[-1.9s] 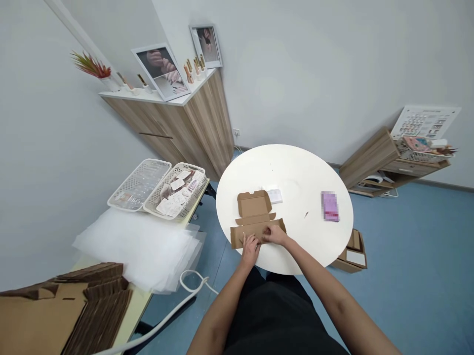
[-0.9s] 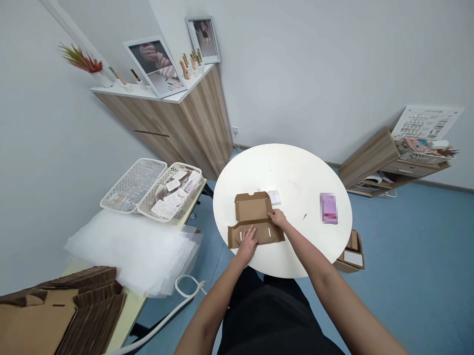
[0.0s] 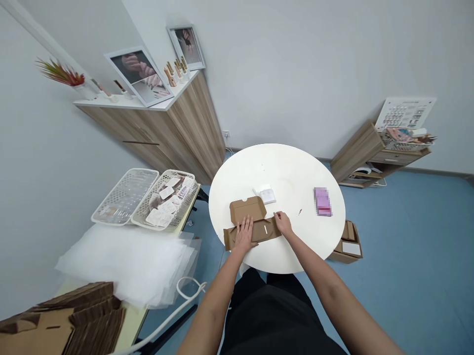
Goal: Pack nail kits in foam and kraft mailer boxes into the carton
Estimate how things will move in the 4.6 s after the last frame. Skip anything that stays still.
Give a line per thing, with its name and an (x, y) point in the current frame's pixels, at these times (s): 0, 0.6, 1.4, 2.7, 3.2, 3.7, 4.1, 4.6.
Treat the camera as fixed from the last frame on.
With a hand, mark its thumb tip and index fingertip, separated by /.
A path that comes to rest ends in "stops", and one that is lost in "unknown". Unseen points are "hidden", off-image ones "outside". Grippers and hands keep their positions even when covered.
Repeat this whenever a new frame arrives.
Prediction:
left hand: (256, 243)/(254, 217) (259, 243)/(253, 217) (262, 243)/(253, 218) (234, 247)/(233, 232) (241, 240)/(229, 223) (242, 234)/(237, 232) (236, 234)/(237, 233) (241, 231)/(233, 221)
right hand: (275, 213)/(273, 216) (271, 223)/(271, 230) (265, 227)/(267, 228) (264, 246)/(251, 219) stops

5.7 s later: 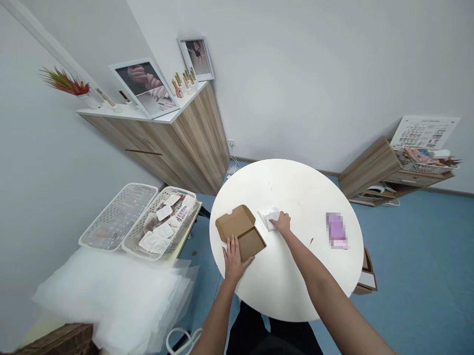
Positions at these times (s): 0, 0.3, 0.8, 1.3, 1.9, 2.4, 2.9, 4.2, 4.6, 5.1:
kraft mailer box: (241, 233) (241, 233) (266, 236) (273, 236) (276, 235) (275, 240) (276, 245) (276, 265) (277, 265) (275, 258)
foam-wrapped nail kit: (270, 219) (267, 218) (281, 228) (272, 255) (272, 255) (278, 256) (278, 256) hidden hidden hidden
left hand: (252, 254)/(236, 236) (252, 254)/(236, 236) (271, 264)/(260, 236) (270, 267)/(256, 245) (269, 265)/(257, 245) (259, 218)/(255, 214) (259, 230)/(260, 223) (259, 283)/(263, 266) (263, 285)/(264, 268) (257, 256)/(258, 251)
right hand: (271, 219)/(279, 214) (267, 222)/(271, 215) (283, 230)/(286, 227) (276, 255)/(273, 247) (278, 252)/(275, 252) (291, 219)/(292, 220) (290, 230)/(291, 226) (297, 284)/(293, 264) (299, 285)/(291, 262) (296, 253)/(288, 250)

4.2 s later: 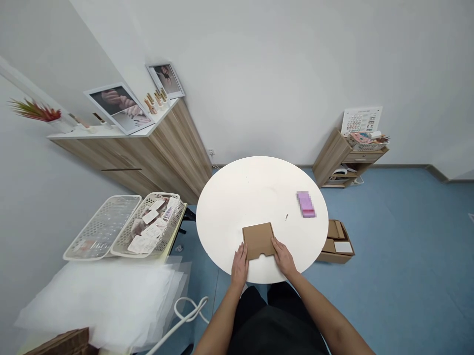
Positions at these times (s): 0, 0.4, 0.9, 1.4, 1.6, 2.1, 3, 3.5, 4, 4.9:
kraft mailer box: (258, 241) (259, 240) (255, 232) (254, 230) (255, 231) (253, 232) (276, 234) (366, 246) (373, 246) (343, 243)
left hand: (245, 259)/(247, 243) (248, 257)/(247, 244) (238, 233)/(240, 230) (238, 228)/(239, 230) (239, 228)/(239, 230) (240, 236)/(241, 230) (263, 229)/(263, 226) (365, 247)/(350, 233) (352, 249)/(349, 244) (335, 249)/(331, 242)
right hand: (278, 253)/(272, 237) (279, 252)/(270, 236) (271, 225)/(265, 225) (267, 222)/(265, 225) (269, 224)/(264, 222) (271, 228)/(265, 221) (299, 243)/(290, 231) (402, 258)/(387, 253) (389, 251)/(390, 247) (353, 245)/(357, 243)

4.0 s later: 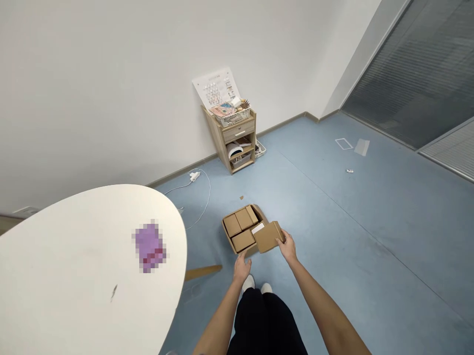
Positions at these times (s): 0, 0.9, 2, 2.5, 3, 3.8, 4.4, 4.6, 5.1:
left hand: (248, 260)/(247, 251) (248, 253)/(246, 245) outside outside unknown
right hand: (278, 238)/(280, 229) (267, 231)/(271, 224) outside/(176, 346) outside outside unknown

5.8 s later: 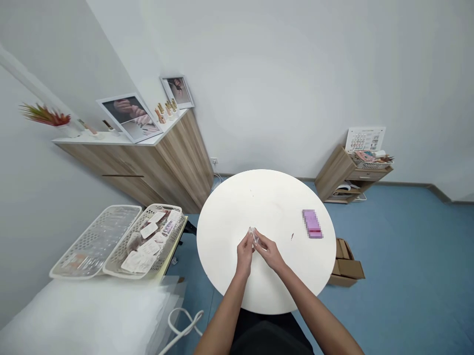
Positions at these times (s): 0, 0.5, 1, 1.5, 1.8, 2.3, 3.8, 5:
clear plastic case: (253, 238) (256, 240) (256, 245) (249, 250) (245, 253) (245, 253) (245, 253) (256, 244)
press-on nail card: hidden hidden hidden hidden hidden (129, 252) (245, 244) (249, 246)
left hand: (252, 235)/(255, 229) (248, 237)/(251, 233) (247, 244)/(245, 240) (201, 258)/(201, 247) (150, 282)/(146, 269) (140, 293)/(143, 276) (239, 261)/(236, 246) (245, 267)/(248, 250)
right hand: (255, 243)/(254, 229) (261, 241)/(259, 235) (270, 243)/(269, 241) (243, 235)/(241, 231) (187, 246)/(184, 241) (136, 252)/(131, 248) (253, 239)/(254, 239) (271, 247)/(271, 243)

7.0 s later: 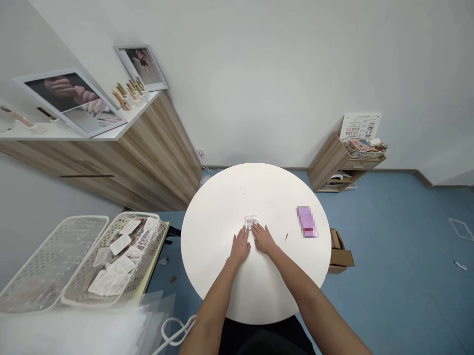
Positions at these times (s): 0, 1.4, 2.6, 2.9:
clear plastic case: (252, 223) (247, 238) stops
press-on nail card: (252, 223) (247, 238) stops
white foam sheet: hidden outside outside (172, 286)
left hand: (246, 244)/(248, 229) outside outside (149, 336)/(157, 314)
right hand: (256, 240)/(250, 227) outside outside (207, 279)/(198, 280)

